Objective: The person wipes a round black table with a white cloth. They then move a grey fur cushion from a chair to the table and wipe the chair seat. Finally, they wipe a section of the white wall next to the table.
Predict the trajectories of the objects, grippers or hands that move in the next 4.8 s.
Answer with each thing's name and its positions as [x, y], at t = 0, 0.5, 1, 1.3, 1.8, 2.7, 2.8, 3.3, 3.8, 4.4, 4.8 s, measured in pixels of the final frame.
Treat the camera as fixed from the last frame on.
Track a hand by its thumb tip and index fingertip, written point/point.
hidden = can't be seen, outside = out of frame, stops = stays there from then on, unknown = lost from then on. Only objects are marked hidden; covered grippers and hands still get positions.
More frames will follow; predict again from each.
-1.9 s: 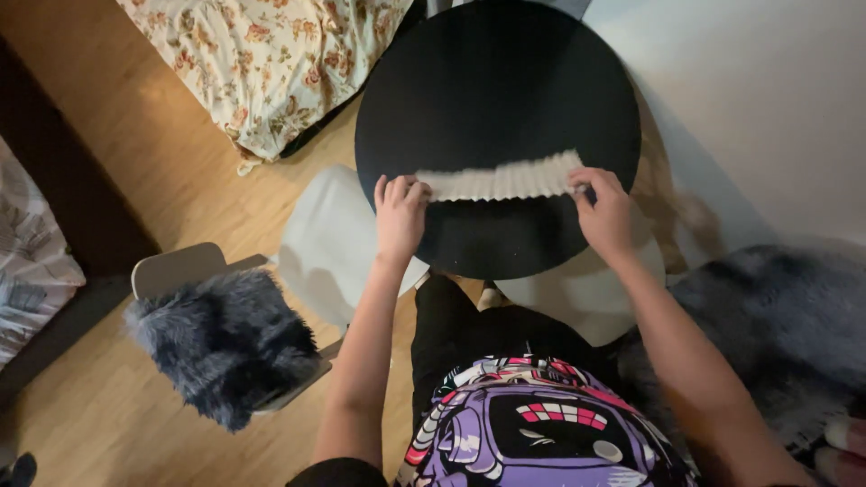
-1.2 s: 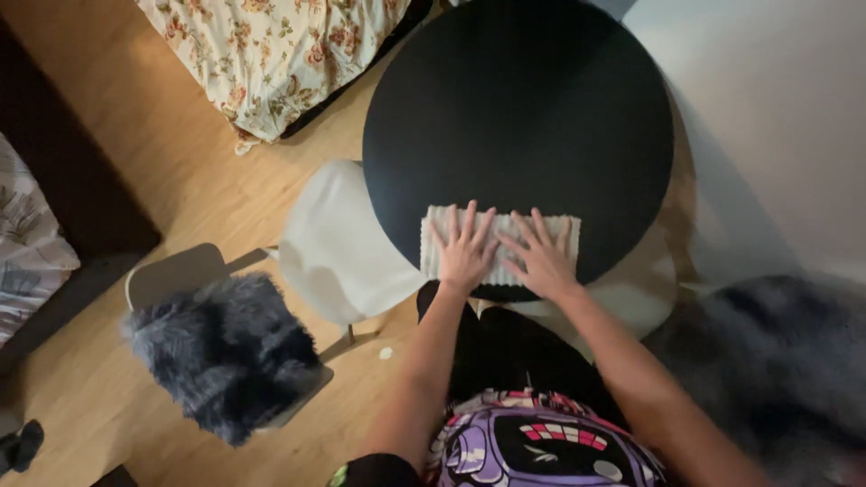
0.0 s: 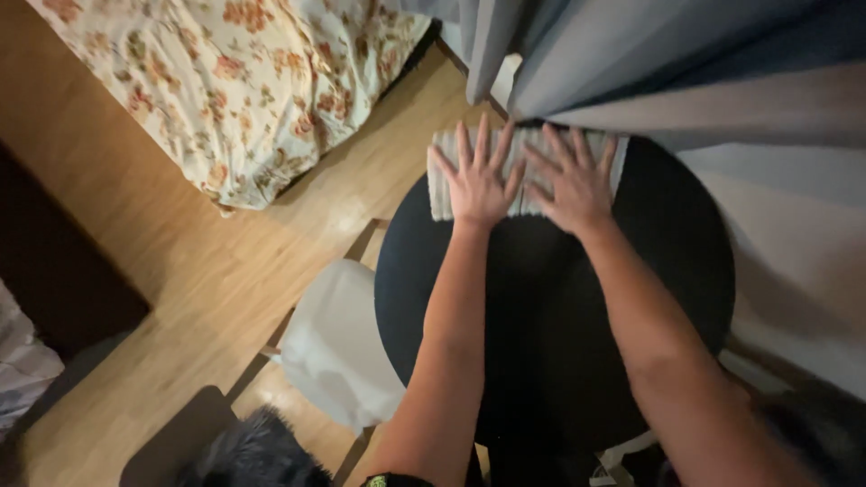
white ribbed cloth: [525, 173] [528, 251] [564, 402] [591, 344] [639, 219] [573, 423] [573, 422] [628, 362] [668, 274] [591, 417] [607, 370]
left hand: [523, 163]/[513, 123] [524, 249]/[518, 212] [557, 396]/[554, 362] [583, 342]/[586, 307] [634, 216]/[646, 177] [568, 417]/[579, 389] [568, 415]/[581, 387] [634, 366]/[653, 335] [693, 284]/[704, 245] [586, 413]/[595, 380] [599, 368]/[606, 333]
right hand: [525, 186]/[523, 149] [530, 265]/[526, 228] [562, 414]/[563, 382] [591, 355]/[593, 322] [644, 231]/[665, 195] [573, 428]/[583, 404] [575, 425]/[591, 403] [643, 376]/[676, 358] [700, 295]/[736, 270] [600, 403]/[627, 374] [617, 355]/[638, 322]

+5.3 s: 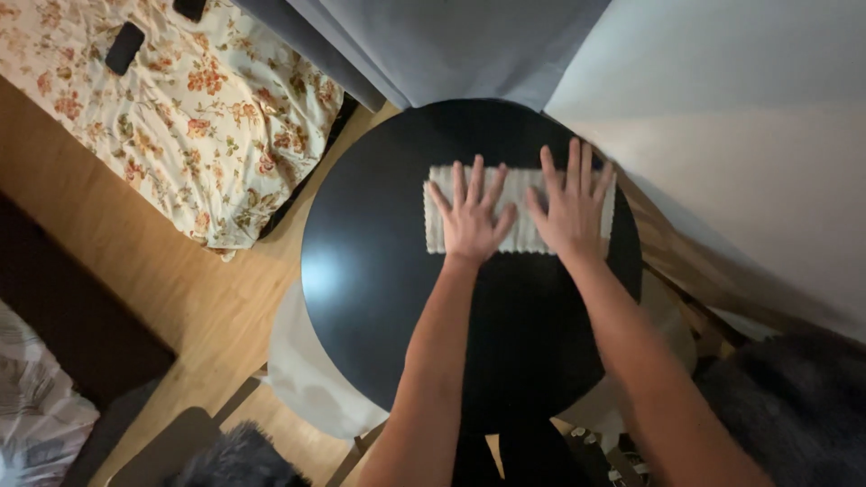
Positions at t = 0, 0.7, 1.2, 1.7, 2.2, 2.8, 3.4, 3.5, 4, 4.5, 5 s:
white ribbed cloth: [520, 211] [484, 258] [460, 362] [420, 240] [409, 165] [396, 369] [352, 256] [343, 230] [356, 266] [430, 398] [395, 316]
left hand: [512, 208]/[506, 168] [479, 251]/[472, 216] [454, 356]/[442, 324] [413, 234]/[397, 201] [400, 176]/[386, 144] [393, 364]/[376, 334] [347, 250]/[322, 224] [343, 224]/[317, 199] [356, 264]/[330, 237] [423, 396]/[399, 368] [386, 308]/[358, 282]
right hand: [531, 187]/[544, 149] [484, 256]/[475, 223] [462, 358]/[444, 329] [426, 235]/[406, 204] [417, 168]/[402, 139] [400, 366]/[383, 338] [358, 246]/[332, 219] [347, 220]/[322, 193] [362, 257]/[347, 232] [436, 391]/[417, 366] [412, 308]/[388, 284]

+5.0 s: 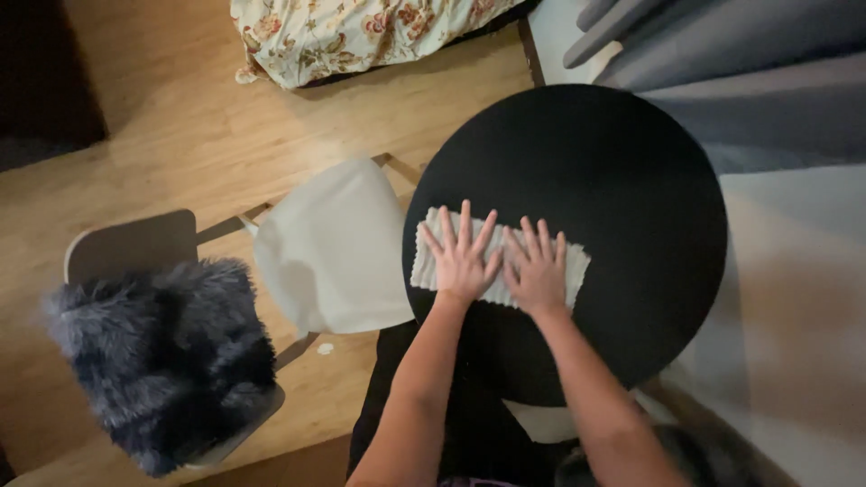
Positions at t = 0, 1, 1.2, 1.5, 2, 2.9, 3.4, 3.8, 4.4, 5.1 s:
white ribbed cloth: [498, 261] [505, 195] [483, 276] [489, 281] [540, 173] [512, 328] [551, 268] [584, 196] [537, 362] [613, 254]
left hand: [500, 250]/[496, 213] [505, 188]/[500, 147] [480, 268]/[482, 232] [490, 274]/[491, 236] [546, 164]/[541, 120] [512, 320]/[516, 286] [553, 262]/[557, 223] [584, 187]/[586, 145] [537, 357]/[545, 326] [616, 246]/[621, 211]
right hand: [508, 263]/[506, 230] [526, 188]/[538, 152] [502, 274]/[512, 240] [506, 280]/[515, 248] [561, 168]/[577, 132] [536, 327]/[551, 300] [574, 264]/[578, 234] [613, 189]/[622, 160] [556, 358]/[565, 332] [634, 249]/[648, 217]

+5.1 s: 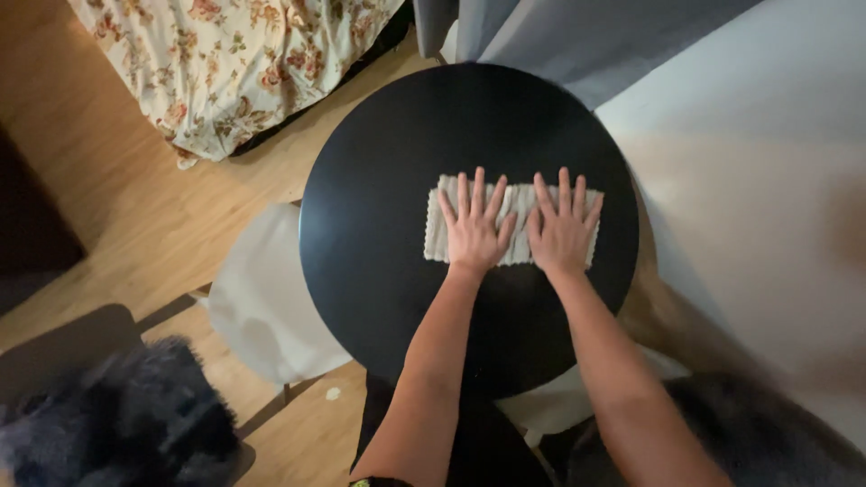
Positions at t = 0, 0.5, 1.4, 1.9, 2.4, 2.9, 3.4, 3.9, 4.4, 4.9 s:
white ribbed cloth: [514, 223] [528, 142] [544, 299] [573, 223] [494, 294] [502, 136] [446, 216] [394, 288] [362, 235] [411, 385]
left hand: [514, 215]/[505, 178] [535, 126]/[524, 89] [552, 296]/[562, 264] [586, 220]/[598, 182] [492, 291]/[490, 254] [503, 130]/[497, 88] [445, 211]/[441, 166] [392, 284]/[387, 247] [364, 224]/[345, 188] [390, 388]/[391, 363]
right hand: [535, 212]/[534, 176] [551, 138]/[561, 105] [566, 300]/[579, 268] [598, 234]/[622, 211] [501, 301]/[505, 269] [513, 140]/[521, 103] [454, 219]/[463, 191] [416, 302]/[410, 270] [371, 239]/[374, 206] [425, 386]/[413, 375]

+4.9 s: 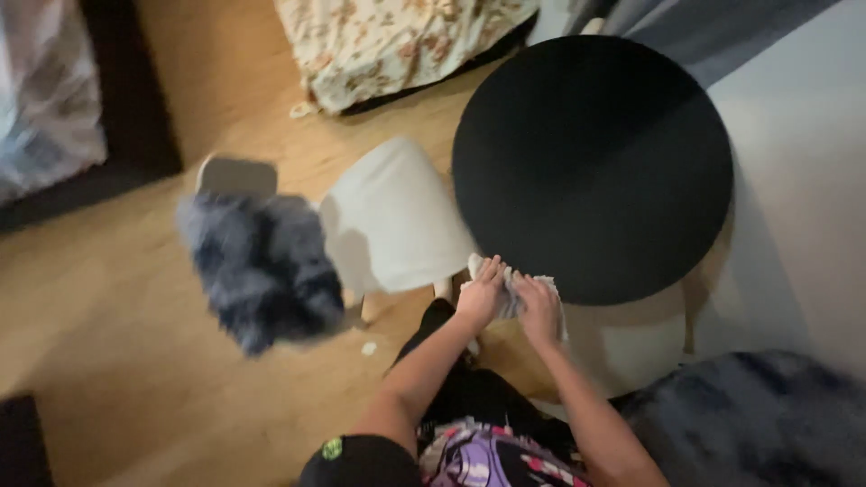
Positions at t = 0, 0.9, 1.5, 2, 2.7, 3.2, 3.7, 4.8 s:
white ribbed cloth: [514, 291] [364, 347] [364, 314] [391, 291] [704, 132] [643, 255] [614, 313] [587, 335]
grey fur cushion: [261, 268] [284, 254] [286, 254] [278, 256] [610, 112] [717, 111] [586, 162] [568, 180]
left hand: [498, 286]/[504, 264] [267, 269]/[239, 250] [259, 284]/[264, 264] [313, 284]/[312, 235] outside [664, 198]/[698, 188] [522, 149]/[521, 125] [465, 125]/[443, 98]
right hand: [522, 299]/[514, 285] [314, 333]/[318, 305] [325, 323]/[315, 305] [357, 271]/[343, 240] [793, 25]/outside [849, 196]/outside [607, 271]/[627, 277] [604, 307]/[611, 314]

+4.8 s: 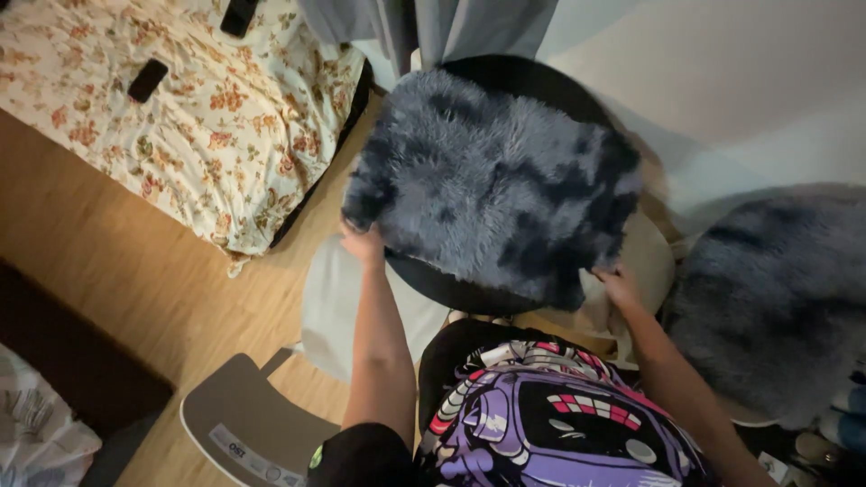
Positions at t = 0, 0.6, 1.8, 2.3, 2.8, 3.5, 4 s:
white ribbed cloth: [598, 300] [600, 295] [427, 360] [379, 428] [333, 474] [340, 484] [370, 426]
grey fur cushion: [490, 187] [495, 163] stops
left hand: [375, 214]/[342, 208] [474, 239]/[460, 206] [413, 391]/[381, 382] [320, 456]/[256, 475] [284, 483]/[235, 476] outside/[211, 475] [290, 464]/[276, 424]
right hand: [595, 269]/[605, 268] [552, 256]/[567, 231] [461, 333]/[452, 313] [376, 438]/[374, 418] outside/[344, 468] outside/[345, 478] [369, 440]/[363, 425]

